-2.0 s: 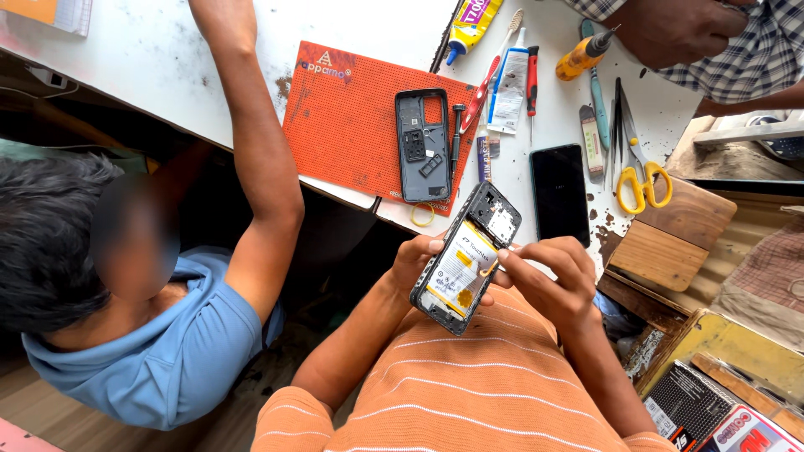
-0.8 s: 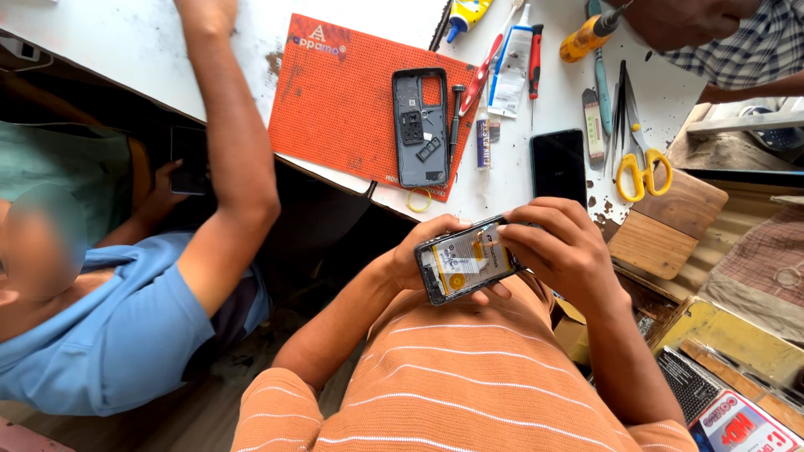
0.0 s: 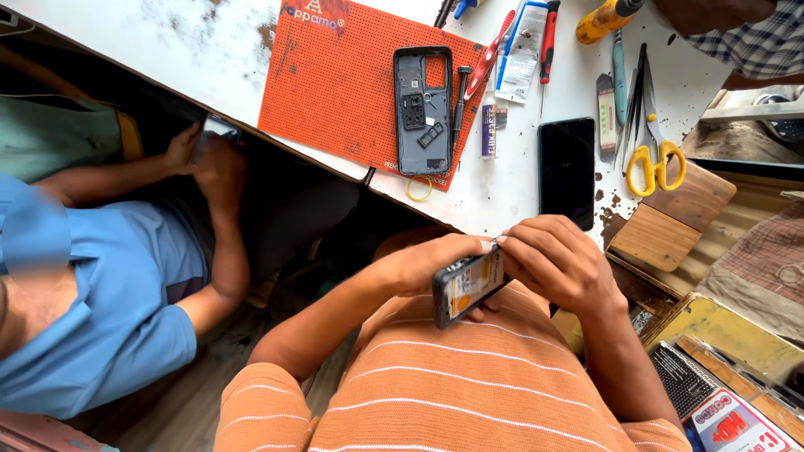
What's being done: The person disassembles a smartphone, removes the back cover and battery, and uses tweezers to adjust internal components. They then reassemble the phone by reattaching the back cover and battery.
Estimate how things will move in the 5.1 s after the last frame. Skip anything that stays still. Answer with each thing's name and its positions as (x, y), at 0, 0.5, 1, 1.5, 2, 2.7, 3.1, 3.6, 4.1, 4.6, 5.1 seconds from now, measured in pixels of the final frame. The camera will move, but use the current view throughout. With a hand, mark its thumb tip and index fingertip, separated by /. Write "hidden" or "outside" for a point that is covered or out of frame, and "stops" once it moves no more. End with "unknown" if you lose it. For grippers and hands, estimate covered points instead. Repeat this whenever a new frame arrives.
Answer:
opened smartphone body with yellow-edged battery: (471, 284) (495, 299) (491, 305) (479, 316) (503, 260) (506, 257) (509, 261) (513, 279) (514, 286) (511, 278) (504, 269)
black plastic phone midframe: (471, 284) (495, 299) (491, 305) (482, 315) (506, 257) (509, 254) (512, 257) (517, 276) (518, 283) (515, 275) (507, 266)
left hand: (486, 238)/(502, 277) (502, 281)/(527, 254) (487, 284)/(515, 272) (488, 289)/(509, 287) (481, 253)/(496, 229) (482, 237)/(482, 225) (486, 239)/(486, 218) (501, 269)/(503, 234) (503, 281)/(505, 240) (498, 268)/(496, 237) (492, 259)/(494, 226)
right hand: (502, 250)/(508, 236) (518, 271)/(528, 260) (514, 266)/(523, 258) (505, 274)/(516, 258) (555, 258)/(569, 220) (558, 251)/(566, 220) (549, 261)/(567, 227) (543, 279)/(579, 263) (544, 288)/(579, 285) (542, 276)/(580, 275) (540, 262)/(558, 252)

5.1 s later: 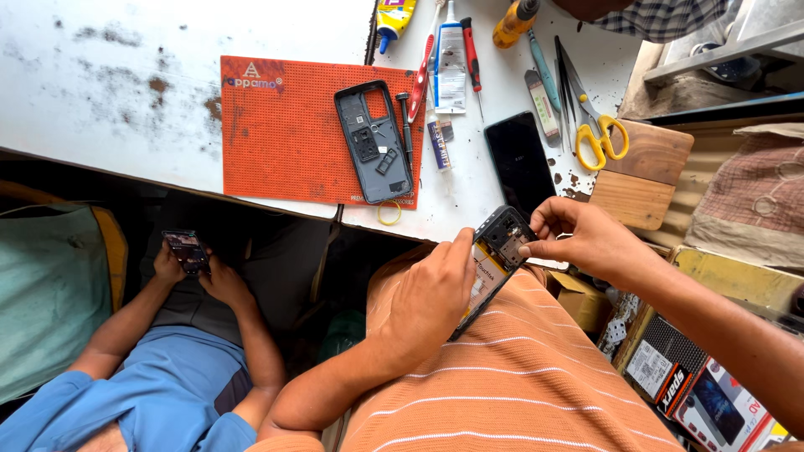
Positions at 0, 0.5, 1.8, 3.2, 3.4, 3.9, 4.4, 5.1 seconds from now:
opened smartphone body with yellow-edged battery: (487, 269) (489, 274) (474, 291) (488, 315) stops
black plastic phone midframe: (490, 265) (492, 270) (480, 287) (504, 320) stops
left hand: (472, 263)/(466, 231) (473, 270)/(467, 239) (466, 260)/(473, 269) (481, 299)/(474, 293) (484, 298)/(476, 290) stops
right hand: (521, 253)/(536, 240) (515, 267)/(551, 254) (513, 257)/(495, 222) (503, 295)/(511, 252) (504, 298)/(511, 253) (506, 298)/(512, 251) (510, 300)/(515, 255) (507, 305)/(513, 255)

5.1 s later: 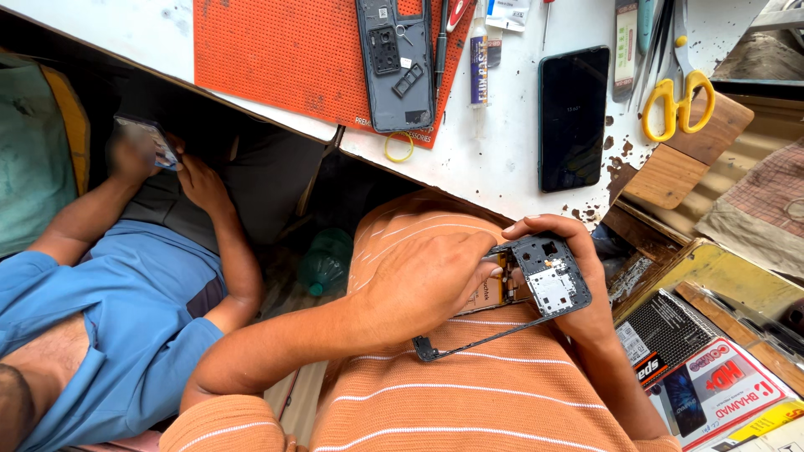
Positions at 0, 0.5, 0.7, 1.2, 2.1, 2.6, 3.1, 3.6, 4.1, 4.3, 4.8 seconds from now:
opened smartphone body with yellow-edged battery: (486, 289) (487, 277) (487, 287) (488, 285) (496, 284) (482, 285) (477, 274) (473, 272) (469, 247) (467, 232) (457, 204)
black plastic phone midframe: (502, 298) (501, 296) (502, 295) (503, 294) (509, 297) (502, 291) (498, 260) (488, 241) (492, 222) (495, 206) (503, 167)
left hand: (494, 272)/(487, 257) (493, 280)/(495, 252) (493, 268)/(504, 243) (491, 262)/(498, 242) (499, 264)/(493, 255) (494, 259)/(498, 243) (477, 250)/(509, 241) (469, 239)/(504, 239) (403, 155)/(461, 201) (408, 175)/(461, 165) (451, 169)/(467, 131)
right hand: (510, 276)/(530, 224) (503, 278)/(531, 220) (508, 273)/(533, 220) (513, 263)/(534, 222) (515, 261)/(540, 225) (522, 261)/(530, 223) (528, 249)/(524, 222) (522, 243)/(514, 220) (519, 237)/(514, 220) (522, 225)/(518, 209) (511, 217)/(510, 203)

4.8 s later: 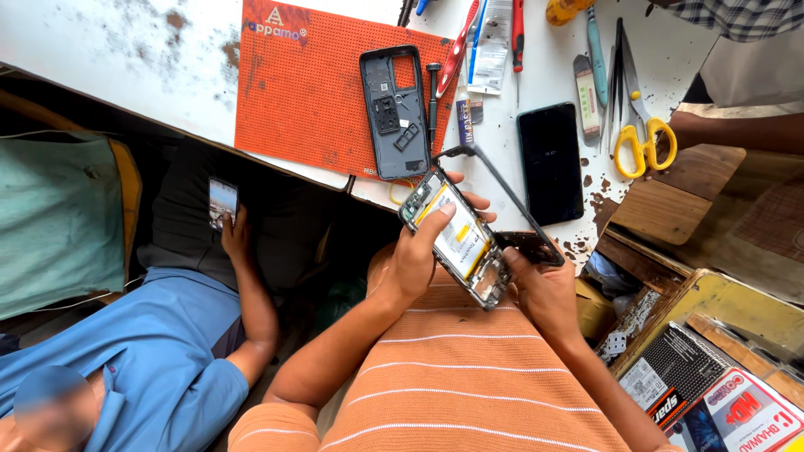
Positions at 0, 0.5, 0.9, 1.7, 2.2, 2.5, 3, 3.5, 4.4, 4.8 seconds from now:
opened smartphone body with yellow-edged battery: (455, 239) (442, 240) (433, 239) (430, 246) (424, 245) (428, 245) (433, 252) (438, 253) (442, 254) (454, 260)
black plastic phone midframe: (499, 207) (468, 218) (452, 223) (463, 220) (484, 210) (484, 216) (485, 222) (489, 223) (486, 219) (492, 223)
left hand: (446, 208)/(460, 176) (438, 207)/(460, 184) (431, 206)/(451, 186) (429, 211)/(454, 190) (419, 215)/(420, 163) (425, 222)/(438, 163) (434, 232)/(457, 174) (442, 234)/(466, 178) (449, 232)/(469, 176) (461, 242)/(484, 184)
right hand: (509, 252)/(507, 239) (519, 241)/(536, 219) (488, 236)/(489, 214) (472, 272)/(477, 194) (495, 247)/(509, 197) (486, 257)/(495, 215) (482, 257)/(483, 240) (472, 254)/(473, 242) (521, 240)/(526, 207) (520, 235)/(521, 209)

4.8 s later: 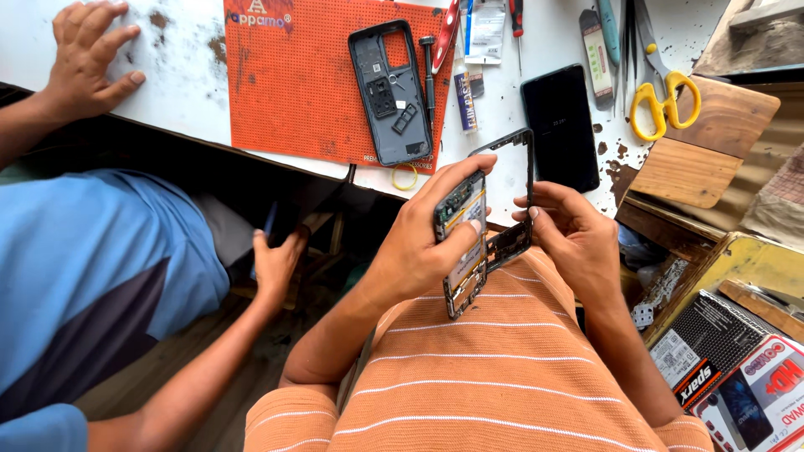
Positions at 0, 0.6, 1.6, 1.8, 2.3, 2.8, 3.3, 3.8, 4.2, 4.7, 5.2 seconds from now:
opened smartphone body with yellow-edged battery: (462, 244) (476, 243) (489, 242) stops
black plastic phone midframe: (502, 201) (516, 201) (522, 190) (520, 189) (525, 189) (521, 192) (523, 192) (526, 190) (524, 188) (527, 187) (531, 220)
left hand: (469, 224)/(489, 161) (483, 238)/(506, 169) (493, 250)/(517, 178) (491, 248)/(517, 175) (493, 250)/(519, 179) (492, 251)/(520, 177) (491, 249)/(522, 179) (494, 251)/(529, 177) stops
right hand: (533, 212)/(532, 185) (527, 203)/(525, 190) (525, 202)/(528, 193) (521, 204)/(526, 192) (527, 202)/(528, 195) (527, 207)/(524, 197) (529, 209)/(528, 196) (527, 206)/(528, 198) (526, 206)/(527, 197) (528, 205)/(530, 202) (532, 208)/(531, 204)

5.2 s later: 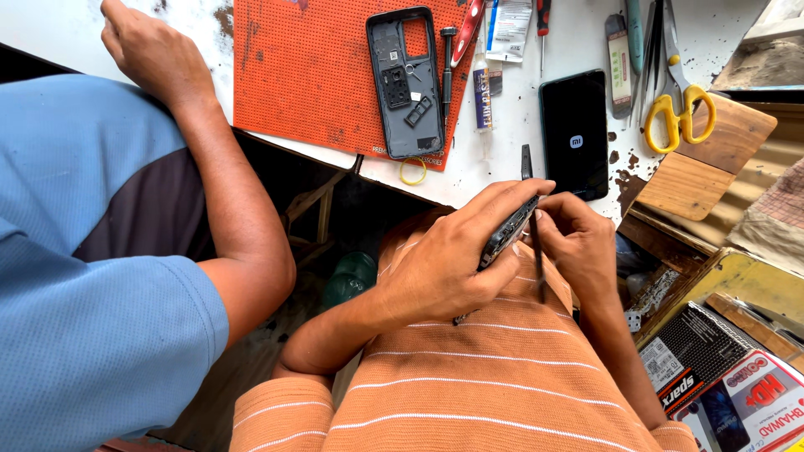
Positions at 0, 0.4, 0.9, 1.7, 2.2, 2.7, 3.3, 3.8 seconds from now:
opened smartphone body with yellow-edged battery: (502, 242) (487, 242) (473, 248) (474, 254) (472, 257) (442, 238) stops
black plastic phone midframe: (534, 223) (532, 223) (524, 227) (522, 237) (525, 236) (525, 188) (494, 200) (477, 224)
left hand: (506, 256)/(546, 182) (492, 240)/(527, 171) (477, 238)/(513, 176) (474, 253)/(519, 193) (477, 251)/(522, 196) (435, 217)/(462, 148) (434, 210)/(464, 155) (432, 213)/(464, 157)
right hand: (537, 211)/(535, 208) (540, 218)/(528, 204) (557, 225)/(539, 207) (555, 234)/(541, 213) (556, 234)/(544, 213) (565, 214)/(562, 187) (521, 239)/(528, 207) (495, 237)/(490, 212)

